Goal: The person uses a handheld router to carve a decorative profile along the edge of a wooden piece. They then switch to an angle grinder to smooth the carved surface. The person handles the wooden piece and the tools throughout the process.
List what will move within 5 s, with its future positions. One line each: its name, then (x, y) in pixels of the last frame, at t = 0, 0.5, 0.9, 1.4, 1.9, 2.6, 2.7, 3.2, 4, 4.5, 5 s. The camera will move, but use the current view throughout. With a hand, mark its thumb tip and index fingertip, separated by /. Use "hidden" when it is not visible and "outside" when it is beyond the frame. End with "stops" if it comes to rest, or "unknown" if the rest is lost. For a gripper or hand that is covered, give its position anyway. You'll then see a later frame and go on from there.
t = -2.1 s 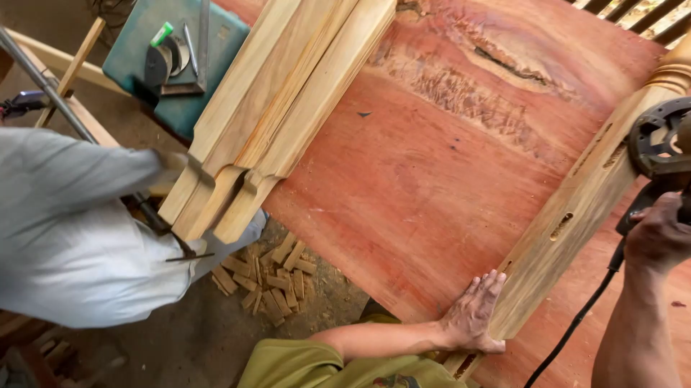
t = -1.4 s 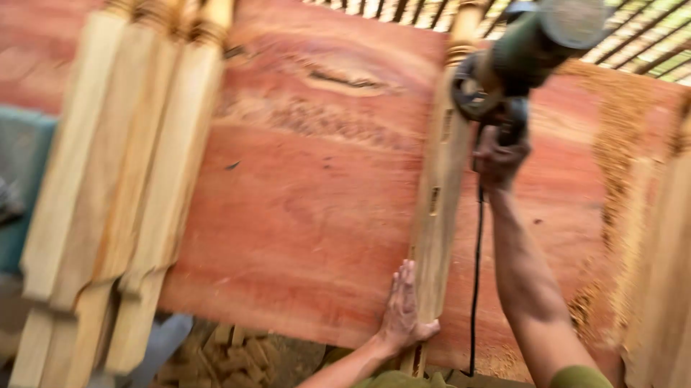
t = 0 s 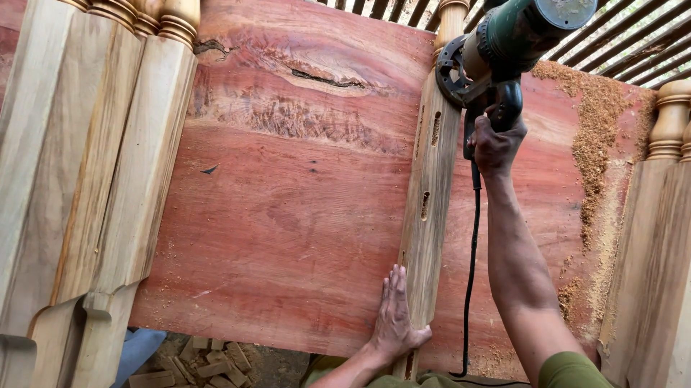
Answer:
green handheld router: (505, 48) (492, 74) (490, 93) (491, 129) (486, 177) (476, 248) (473, 257) (474, 285) (462, 360) (453, 379) outside
turned wooden post with mortise slots: (430, 189) (426, 198) (427, 204) (428, 210) (429, 228) (419, 254) (417, 262) (419, 242) (416, 275) (413, 277) (411, 294)
left hand: (427, 326)/(401, 270) (425, 326)/(398, 275) (425, 327)/(398, 276) (428, 333)/(402, 273) (413, 340)/(399, 302) (402, 355)/(396, 356) (403, 356)/(398, 354) (404, 361)/(402, 360) (395, 351)/(400, 347) (401, 348)/(402, 335) (387, 350)/(397, 348)
right hand: (481, 117)/(487, 116) (473, 128)/(480, 128) (467, 150)/(474, 151) (460, 189)/(464, 184) (456, 235)/(460, 232) (446, 297)/(449, 296) (446, 309)/(448, 307) (440, 341)/(444, 339) outside outside outside

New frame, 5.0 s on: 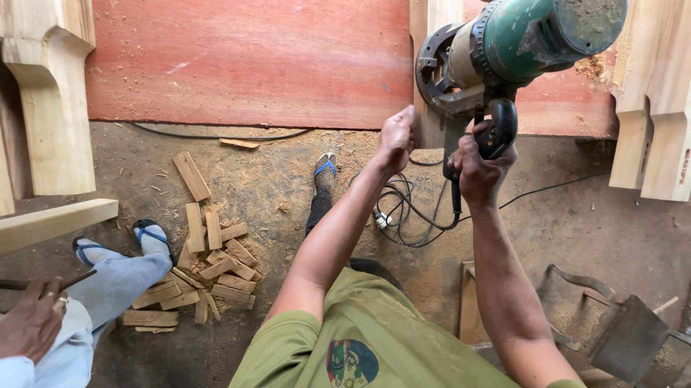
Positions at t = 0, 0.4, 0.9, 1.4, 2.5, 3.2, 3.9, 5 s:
green handheld router: (503, 56) (503, 89) (500, 122) (501, 140) (501, 133) (500, 109) (502, 77) (505, 32)
turned wooden post with mortise slots: (432, 22) (437, 31) (438, 40) (440, 52) (439, 51) (440, 38) (440, 23) (438, 12)
left hand: (411, 109)/(420, 110) (389, 99)/(424, 108) (389, 98)/(428, 109) (390, 99)/(429, 108) (395, 100)/(430, 106) (396, 101)/(428, 105) (396, 98)/(429, 107) (399, 104)/(425, 110)
right hand: (465, 135)/(473, 131) (466, 167)/(471, 162) (464, 197)/(470, 194) (464, 214)/(471, 212) (463, 210)/(470, 206) (463, 188)/(470, 185) (463, 160)/(470, 156) (466, 122)/(473, 113)

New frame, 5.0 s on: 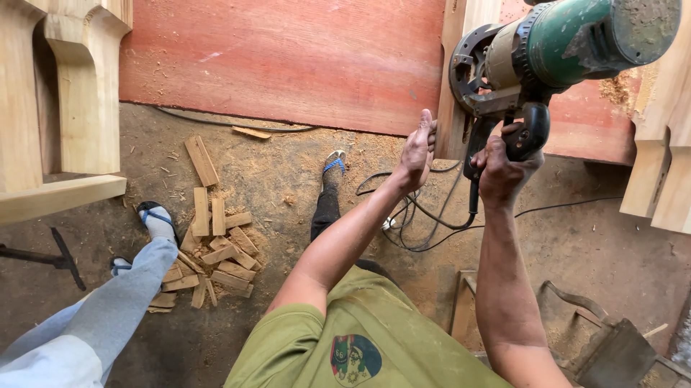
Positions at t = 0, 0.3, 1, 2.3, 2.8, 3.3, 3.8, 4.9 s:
green handheld router: (542, 54) (546, 51) (548, 43) outside outside outside outside outside
turned wooden post with mortise slots: (466, 22) (466, 21) (460, 26) outside stops
left hand: (424, 113)/(448, 121) (431, 113)/(445, 124) (435, 114)/(436, 117) outside outside outside outside outside
right hand: (492, 138)/(500, 130) (499, 138)/(508, 129) (518, 128)/(524, 120) (523, 71)/(530, 69) (525, 48)/(529, 47) (526, 24)/(527, 20) outside outside

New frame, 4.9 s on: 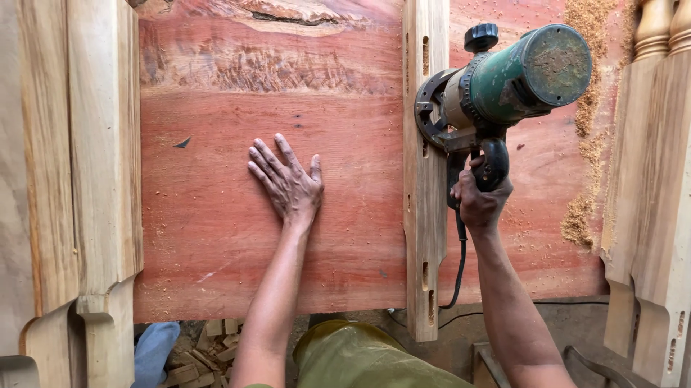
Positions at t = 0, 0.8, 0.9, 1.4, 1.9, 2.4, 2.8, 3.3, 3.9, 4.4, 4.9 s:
green handheld router: (491, 95) (489, 51) (489, 45) (491, 25) (490, 6) outside outside outside outside (560, 177) (596, 296)
turned wooden post with mortise slots: (425, 151) (425, 151) (425, 151) (425, 151) (425, 151) (425, 151) (425, 151) (425, 151) (425, 151) (425, 151) (409, 125)
left hand: (317, 158)/(277, 138) (316, 156)/(277, 136) (316, 156)/(277, 136) (316, 154)/(276, 134) (315, 153)/(276, 133) (315, 151)/(276, 132) (316, 151)/(276, 131) (315, 152)/(275, 132) (316, 152)/(277, 132) (316, 162)/(284, 149) (436, 314)/(408, 284)
right hand: (463, 170)/(467, 165) (463, 133)/(468, 125) (463, 129)/(467, 122) (462, 110)/(468, 102) (463, 92)/(468, 83) (463, 74)/(468, 66) (464, 61)/(469, 52) (464, 45)/(468, 35) (467, 18)/(471, 14) (541, 243)/(543, 246) (574, 352)/(579, 346)

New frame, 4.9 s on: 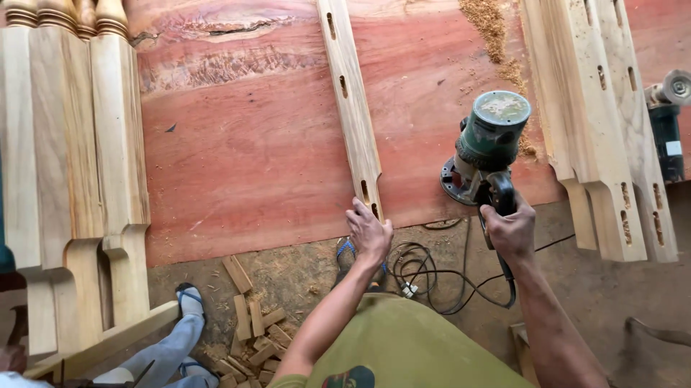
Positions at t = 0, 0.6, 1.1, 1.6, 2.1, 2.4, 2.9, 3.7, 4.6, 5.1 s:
green handheld router: (486, 151) (497, 163) (489, 151) (482, 146) (383, 23) outside outside outside outside (323, 21)
turned wooden post with mortise slots: (348, 86) (324, 76) (327, 87) (325, 87) (329, 93) (331, 90) (332, 84) (332, 83) (334, 84) (341, 106)
left hand: (387, 224)/(355, 200) (381, 230)/(344, 219) (353, 148)/(332, 130) (374, 164)/(360, 128) (324, 92)/(308, 83) (321, 85)/(306, 77) (318, 82)/(305, 76) (316, 81)/(302, 73) (315, 81)/(303, 75) (308, 93)/(310, 91)
right hand: (486, 207)/(488, 200) (490, 206)/(501, 202) (484, 205)/(490, 200) (477, 202)/(482, 194) (378, 88)/(381, 75) (338, 32)/(341, 30) (328, 3)/outside (333, 8)/(330, 2) (327, 31)/(327, 26) (332, 64)/(335, 62)

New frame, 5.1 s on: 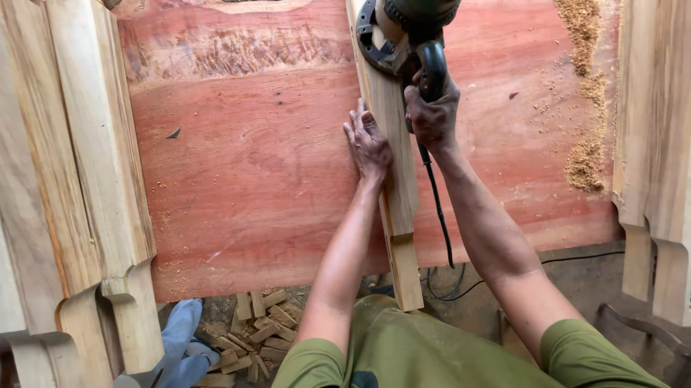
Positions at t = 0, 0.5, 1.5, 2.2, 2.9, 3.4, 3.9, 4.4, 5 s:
green handheld router: (408, 24) (424, 68) (440, 155) (451, 194) (445, 231) (441, 240) (445, 253) (444, 249) (442, 240)
turned wooden post with mortise slots: (385, 108) (387, 130) (387, 163) (389, 161) (382, 182) (381, 195) (380, 215) (382, 212) (379, 207)
left hand: (366, 114)/(360, 100) (375, 180)/(374, 163) (394, 266)/(408, 289) (395, 263)/(411, 283) (393, 273)/(414, 293) (390, 280)/(412, 296) (387, 290)/(411, 299) stops
right hand: (410, 85)/(416, 84) (419, 140)/(420, 137) (428, 216)/(431, 213) (428, 255)/(432, 252) (419, 283)/(425, 283) (420, 297)/(426, 294) (424, 309)/(430, 307) (427, 305)/(432, 304) (424, 293)/(429, 291)

